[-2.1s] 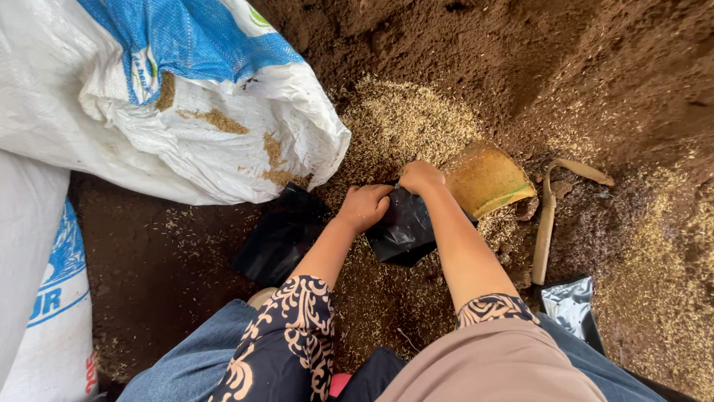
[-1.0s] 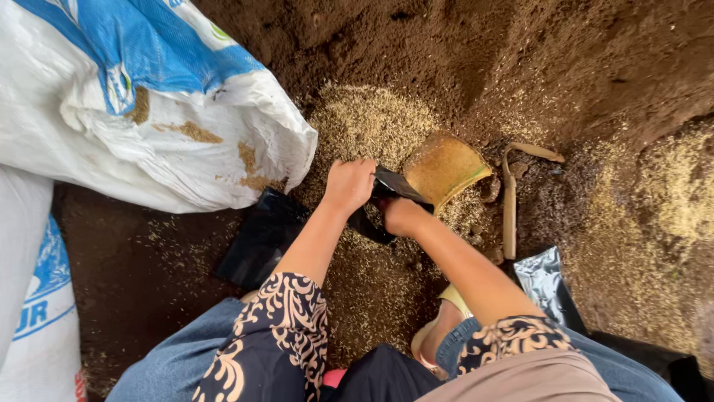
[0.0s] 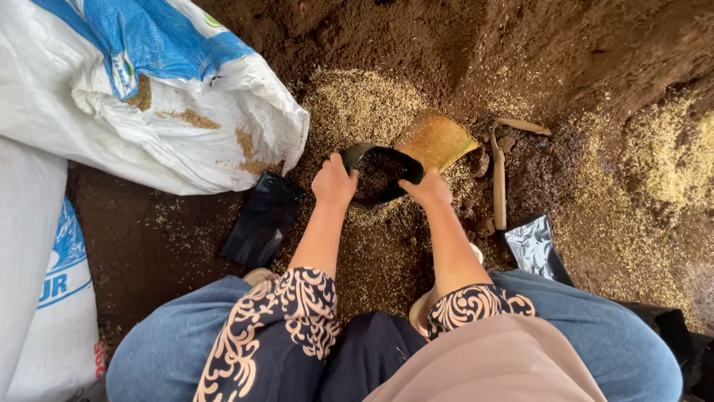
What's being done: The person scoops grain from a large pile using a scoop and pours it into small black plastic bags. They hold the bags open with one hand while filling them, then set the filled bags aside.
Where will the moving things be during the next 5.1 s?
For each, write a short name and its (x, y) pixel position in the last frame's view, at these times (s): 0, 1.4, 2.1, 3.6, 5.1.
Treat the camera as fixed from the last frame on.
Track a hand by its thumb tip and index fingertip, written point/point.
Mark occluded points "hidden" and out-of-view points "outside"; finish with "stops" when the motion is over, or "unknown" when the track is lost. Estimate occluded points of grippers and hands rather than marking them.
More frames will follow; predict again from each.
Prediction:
black plastic planting bag: (382, 175) (367, 207) (367, 207) (355, 195) (330, 212)
yellow curved scoop: (436, 143) (444, 144) (422, 138) (418, 152) (397, 185)
left hand: (355, 172)/(334, 160) (345, 141)/(316, 122) (399, 134)/(378, 121) (339, 185)/(315, 177) (329, 191)/(326, 193)
right hand: (407, 180)/(428, 173) (460, 160)/(485, 132) (426, 161)/(452, 142) (419, 148)/(424, 146) (424, 163)/(432, 166)

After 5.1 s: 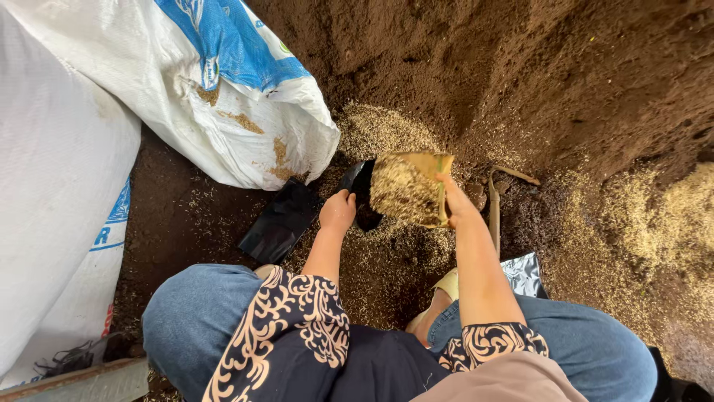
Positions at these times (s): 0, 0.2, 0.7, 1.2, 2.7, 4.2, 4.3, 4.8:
black plastic planting bag: (359, 194) (356, 188) (362, 192) (371, 186) (366, 187) (375, 144) (373, 129) (359, 109)
yellow curved scoop: (413, 189) (401, 199) (387, 157) (457, 201) (411, 178) (457, 197) stops
left hand: (352, 194)/(348, 197) (352, 194)/(348, 202) (351, 190)/(350, 199) (349, 190)/(345, 203) (351, 187)/(343, 202) (339, 139)/(344, 142) (334, 137)/(340, 138) (318, 140)/(323, 140)
right hand: (437, 176)/(442, 184) (421, 181)/(415, 199) (369, 162)/(414, 137) (455, 193)/(492, 188) (414, 185)/(444, 162) (411, 153)/(404, 157) (418, 171)/(410, 169) (343, 234)/(345, 225)

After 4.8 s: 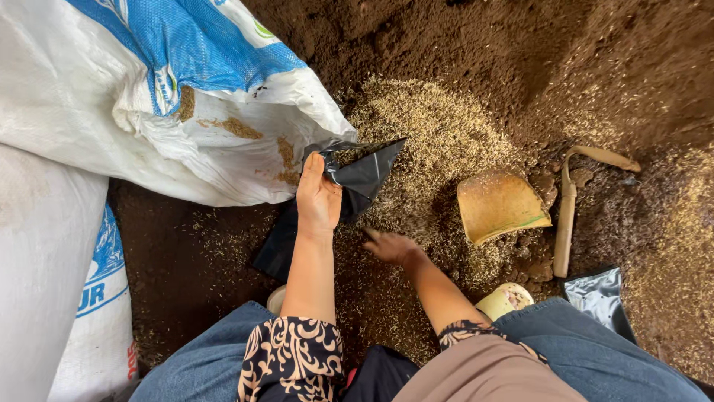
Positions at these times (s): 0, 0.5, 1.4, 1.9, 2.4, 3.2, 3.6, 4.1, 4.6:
black plastic planting bag: (357, 173) (373, 162) (392, 164) (355, 163) (340, 165) (415, 187) (393, 208) (393, 199) (392, 196)
left hand: (318, 157)/(324, 158) (330, 146)/(336, 147) (348, 144)/(354, 143) (290, 153)/(305, 137) (274, 155)/(289, 137) (373, 172)/(385, 169) (361, 197)/(353, 201) (378, 224)/(374, 238) (370, 190)/(362, 222)
right hand: (365, 245)/(369, 228) (424, 182)/(413, 179) (422, 250)/(416, 245) (366, 152)/(368, 132) (390, 208)/(383, 193) (451, 169)/(444, 166) (429, 188)/(431, 190) (405, 238)/(402, 217) (390, 221)/(389, 215)

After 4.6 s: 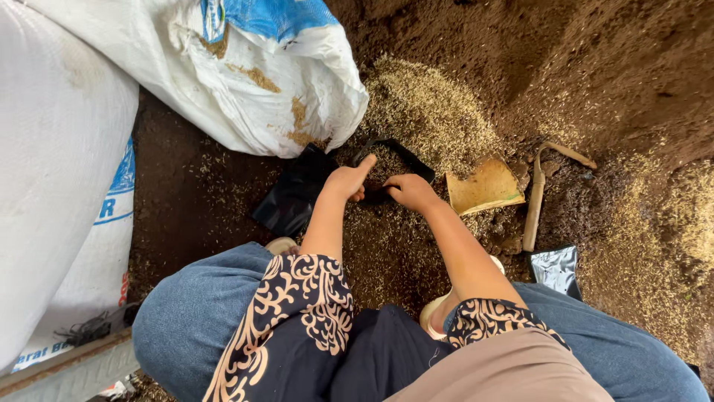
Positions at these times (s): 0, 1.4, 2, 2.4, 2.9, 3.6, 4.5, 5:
black plastic planting bag: (390, 168) (401, 181) (412, 182) (397, 176) (409, 174) (406, 178) (411, 183) (409, 186)
left hand: (372, 159)/(360, 191) (410, 212)/(391, 209) (415, 193)/(415, 195) (451, 173)/(453, 176) (393, 183)/(387, 171) (393, 157)/(390, 158) (399, 172)/(402, 170) (409, 197)/(411, 198)
right hand: (387, 191)/(386, 187) (427, 150)/(435, 144) (419, 206)/(414, 189) (408, 201)/(404, 186) (394, 199)/(390, 185) (430, 190)/(437, 201) (394, 203)/(404, 181) (397, 219)/(400, 210)

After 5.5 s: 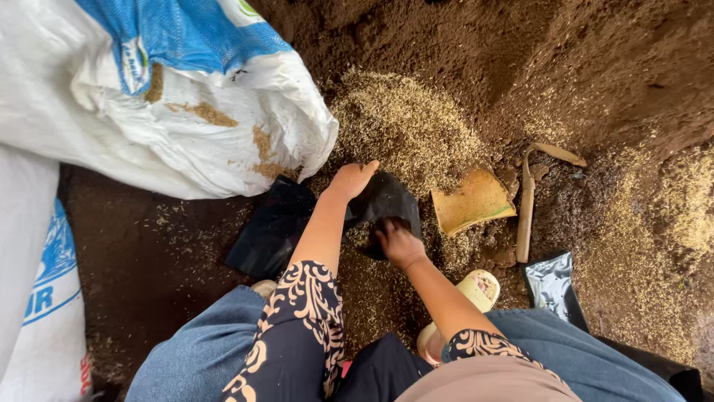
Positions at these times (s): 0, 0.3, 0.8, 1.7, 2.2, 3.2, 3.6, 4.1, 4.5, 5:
black plastic planting bag: (385, 209) (386, 208) (384, 210) (365, 211) (362, 211) (368, 212) (371, 212) (368, 215) (362, 215) (365, 220)
yellow curved scoop: (473, 201) (473, 201) (473, 201) (473, 201) (473, 201) (473, 201) (463, 193) (428, 163) (428, 164) (442, 162)
left hand: (376, 162)/(364, 177) (388, 166)/(376, 172) (368, 228)/(354, 189) (350, 198)/(319, 178) (345, 215)/(339, 214) (342, 202)/(319, 187) (342, 184)/(331, 178) (349, 195)/(328, 182) (331, 204)/(319, 201) (333, 202)/(325, 183)
right hand: (380, 233)/(388, 223) (379, 236)/(386, 225) (378, 228)/(385, 220) (358, 196)/(362, 193) (393, 182)/(392, 182) (434, 171)/(436, 178) (461, 206)/(477, 204) (431, 181)/(448, 164) (442, 187)/(462, 148) (449, 194)/(488, 153)

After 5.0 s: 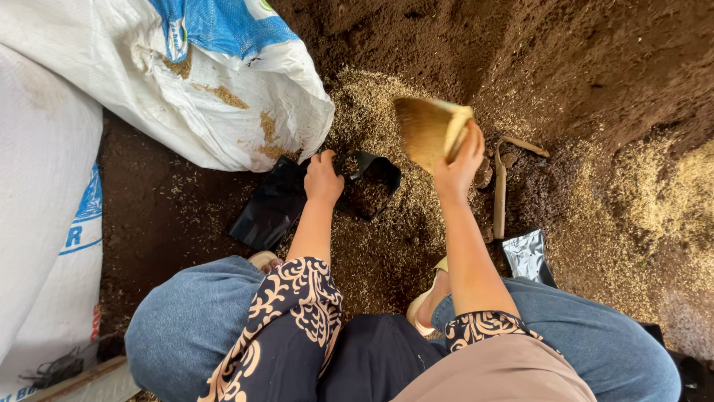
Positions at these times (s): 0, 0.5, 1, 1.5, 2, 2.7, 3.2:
black plastic planting bag: (366, 185) (370, 184) (383, 180) (383, 180) (383, 180) (362, 184) (365, 180)
yellow curved scoop: (432, 133) (436, 149) (435, 148) (444, 126) (452, 133) (389, 150) (409, 135)
left hand: (338, 176)/(332, 159) (352, 190)/(331, 192) (345, 139)/(334, 142) (398, 91)/(375, 74) (390, 129)/(377, 118) (334, 181)/(329, 180) (348, 196)/(341, 198)
right hand: (438, 162)/(470, 124) (430, 164)/(447, 167) (454, 156)/(455, 157) (445, 149)/(476, 123) (448, 152)/(473, 135) (415, 173)/(420, 131) (397, 180)/(425, 167)

